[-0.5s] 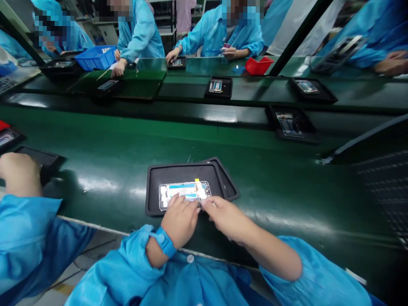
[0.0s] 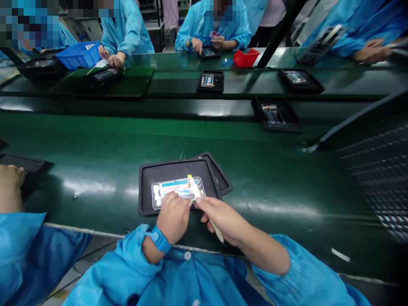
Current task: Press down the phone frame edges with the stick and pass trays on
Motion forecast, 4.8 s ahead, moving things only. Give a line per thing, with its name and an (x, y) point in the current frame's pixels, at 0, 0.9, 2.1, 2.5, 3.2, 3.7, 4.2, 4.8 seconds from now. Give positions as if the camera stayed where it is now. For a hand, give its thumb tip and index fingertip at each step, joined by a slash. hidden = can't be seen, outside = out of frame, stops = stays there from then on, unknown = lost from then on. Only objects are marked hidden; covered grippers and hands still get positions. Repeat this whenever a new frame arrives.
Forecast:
cream pointed stick: (217, 230) (210, 198) hidden (213, 197) (207, 198) (207, 198) (208, 198) (209, 193)
right hand: (197, 200)/(194, 205) (220, 189)/(216, 183) (204, 196)/(199, 194) (224, 185)/(221, 177) (216, 191)/(213, 184) (218, 190)/(213, 185) (217, 188)/(212, 185) (199, 187)/(196, 192)

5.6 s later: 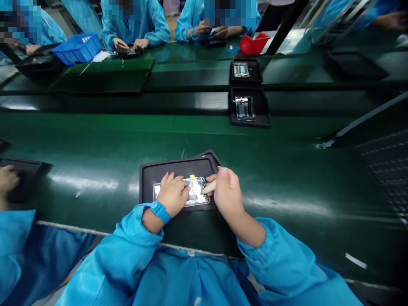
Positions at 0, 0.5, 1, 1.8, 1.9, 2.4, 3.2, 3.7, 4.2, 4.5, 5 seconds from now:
black tray with phone frame: (179, 185) (179, 185) (179, 185) (179, 185) (179, 185) (179, 185) (137, 160) (76, 165) stops
taped black tray with phone frame: (213, 159) (213, 159) (213, 159) (213, 159) (213, 159) (213, 159) (189, 189) (189, 186) (184, 188) stops
cream pointed stick: (210, 187) (201, 182) (198, 183) (201, 179) (206, 181) (207, 187) (230, 204) hidden hidden hidden (220, 229)
left hand: (187, 187)/(188, 186) (189, 188)/(190, 185) (189, 189)/(191, 185) (185, 186)/(189, 183) (184, 185)/(187, 184) (176, 173)/(179, 174) (100, 181)/(106, 177) (114, 186)/(116, 188) (185, 200)/(188, 193) (185, 200)/(188, 193) (197, 204)/(198, 204)
right hand: (222, 167)/(213, 173) (209, 168)/(205, 166) (205, 171)/(201, 169) (209, 157)/(202, 166) (217, 158)/(208, 169) (217, 162)/(209, 169) (221, 174)/(217, 175) (225, 175)/(222, 174) (220, 205)/(217, 198) (197, 219)/(191, 215) (205, 199)/(203, 197)

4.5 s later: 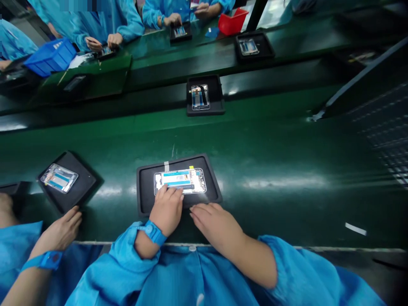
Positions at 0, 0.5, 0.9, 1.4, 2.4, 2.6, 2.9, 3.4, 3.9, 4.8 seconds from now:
cream pointed stick: hidden (218, 221) (215, 189) (207, 188) (209, 185) (211, 183) (210, 184) (205, 179) (197, 177) (202, 177)
left hand: (180, 197)/(184, 190) (192, 200)/(195, 200) (193, 193)/(194, 193) (193, 194)/(195, 193) (194, 192)/(194, 193) (189, 186)/(191, 185) (187, 179)/(189, 176) (188, 181)/(187, 181) (188, 184)/(190, 179) (187, 187)/(191, 179)
right hand: (195, 215)/(189, 211) (200, 194)/(198, 191) (221, 171)/(219, 166) (216, 183)/(215, 175) (219, 170)/(214, 169) (223, 171)/(219, 169) (221, 169)/(216, 169) (214, 162)/(207, 164) (203, 166)/(200, 163) (184, 173)/(183, 179)

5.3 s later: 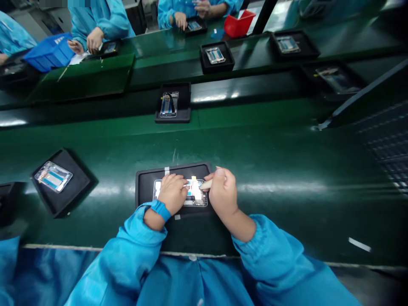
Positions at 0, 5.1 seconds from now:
taped black tray with phone frame: (175, 190) (155, 195)
left hand: (185, 186)/(188, 183) (114, 204)/(115, 198)
right hand: (218, 169)/(213, 169) (170, 156)/(175, 158)

